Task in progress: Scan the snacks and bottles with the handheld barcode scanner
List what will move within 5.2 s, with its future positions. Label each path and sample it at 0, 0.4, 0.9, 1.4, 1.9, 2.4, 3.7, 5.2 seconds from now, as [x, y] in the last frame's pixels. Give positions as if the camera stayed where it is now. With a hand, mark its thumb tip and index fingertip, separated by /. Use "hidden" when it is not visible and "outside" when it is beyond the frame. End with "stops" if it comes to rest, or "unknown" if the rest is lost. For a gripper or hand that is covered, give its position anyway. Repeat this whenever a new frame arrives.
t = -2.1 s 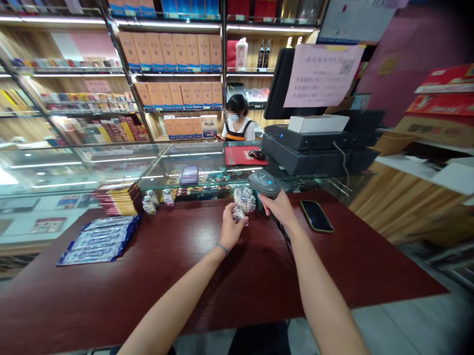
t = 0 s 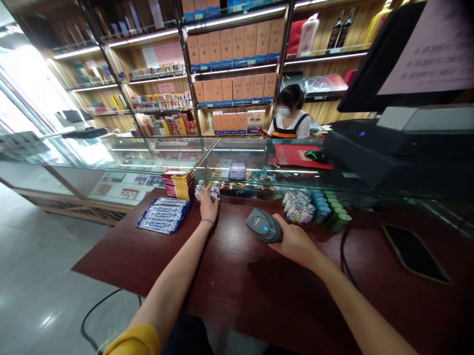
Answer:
gray handheld barcode scanner: [264, 226] [264, 225] [312, 203] [348, 198] [322, 203] [254, 236] [257, 234] [343, 196]
small clear bottle of yellow candy: hidden hidden hidden [295, 212] [257, 205] [218, 209] [194, 199] [195, 200]
left hand: [218, 199]/[211, 186] [219, 197]/[208, 183] [252, 204]/[246, 190] [303, 222]/[301, 202] [256, 204]/[250, 191] [216, 205]/[217, 195] [198, 202]/[194, 195] [314, 227]/[313, 209]
right hand: [271, 241]/[269, 225] [271, 241]/[268, 225] [303, 216]/[306, 213] [336, 209]/[348, 216] [313, 214]/[315, 210] [261, 249]/[256, 231] [264, 247]/[260, 234] [327, 206]/[339, 211]

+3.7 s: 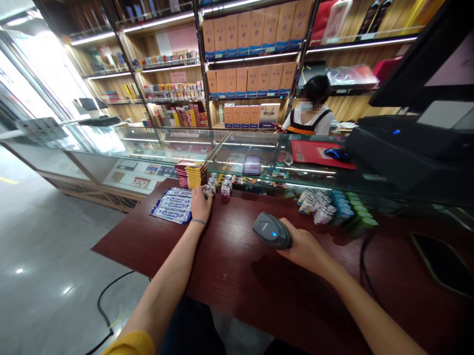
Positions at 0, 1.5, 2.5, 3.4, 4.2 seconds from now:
gray handheld barcode scanner: [273, 232] [376, 199] [270, 234] [274, 230] [332, 200]
small clear bottle of pink candy: hidden [331, 218] [232, 202] [224, 194] [225, 195]
left hand: [211, 195]/[207, 187] [333, 229]/[334, 210] [230, 201]/[232, 195] [227, 200]/[224, 189] [259, 207]/[258, 193]
right hand: [279, 246]/[276, 231] [356, 209]/[369, 214] [275, 247]/[274, 233] [279, 243]/[277, 229] [320, 212]/[324, 198]

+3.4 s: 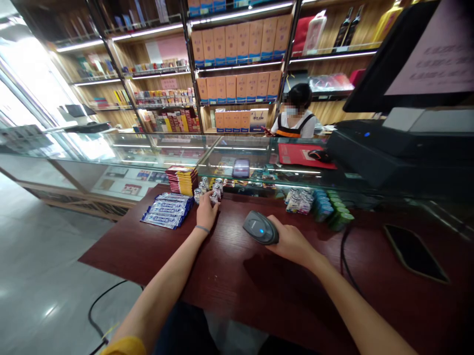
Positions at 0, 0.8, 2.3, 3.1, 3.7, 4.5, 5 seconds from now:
gray handheld barcode scanner: [261, 229] [311, 198] [257, 232] [258, 231] [258, 230] [262, 225] [327, 195]
small clear bottle of yellow candy: hidden hidden [223, 208] [221, 205] [194, 202] stops
left hand: [217, 203]/[214, 192] [248, 207]/[246, 194] [221, 208]/[221, 197] [218, 206]/[214, 191] [197, 206]/[195, 197] [198, 202]/[191, 190] [276, 213]/[274, 196]
right hand: [266, 242]/[264, 228] [302, 210]/[305, 197] [263, 243]/[262, 224] unknown

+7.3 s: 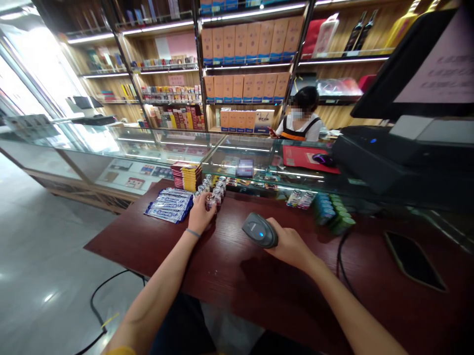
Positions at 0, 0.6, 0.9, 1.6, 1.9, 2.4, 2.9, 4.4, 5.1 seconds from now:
gray handheld barcode scanner: [260, 231] [259, 231] [267, 220] [347, 196] [345, 195] [314, 200] [254, 238] [257, 235] [266, 224]
small clear bottle of yellow candy: [293, 199] [293, 199] [293, 199] [293, 199] [295, 197] [256, 212] [220, 212] [192, 205] [193, 204]
left hand: [214, 205]/[213, 195] [216, 206]/[215, 196] [217, 203]/[215, 195] [294, 205]/[294, 187] [299, 204]/[300, 191] [257, 212]/[255, 197] [217, 208]/[218, 197] [196, 210]/[194, 201] [198, 206]/[192, 195]
right hand: [266, 243]/[262, 228] [266, 244]/[262, 228] [271, 235]/[271, 220] [330, 201]/[340, 203] [330, 203]/[339, 202] [304, 209]/[311, 202] [262, 249]/[256, 228] [264, 246]/[258, 232] [269, 237]/[268, 221]

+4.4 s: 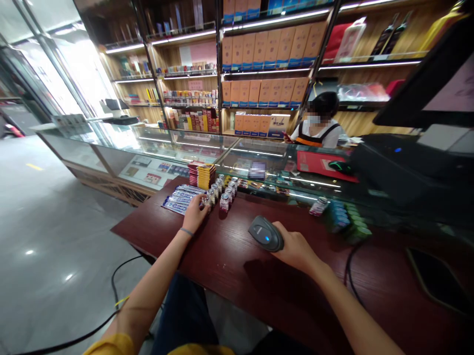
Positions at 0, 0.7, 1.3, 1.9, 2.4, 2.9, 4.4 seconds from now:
gray handheld barcode scanner: [266, 235] [276, 225] [372, 204] [389, 207] [311, 209] [262, 241] [269, 231]
small clear bottle of pink candy: [318, 207] [318, 207] [318, 207] [314, 207] [250, 219] [232, 212] [222, 204]
left hand: [208, 206]/[207, 198] [211, 202]/[207, 191] [306, 207]/[306, 192] [320, 211]/[320, 204] [250, 214]/[251, 203] [232, 205]/[233, 197] [224, 209]/[221, 201]
right hand: [272, 246]/[267, 232] [278, 238]/[278, 223] [353, 211]/[358, 210] [367, 212]/[375, 220] [305, 220]/[311, 210] [270, 252]/[266, 239] [272, 243]/[271, 230]

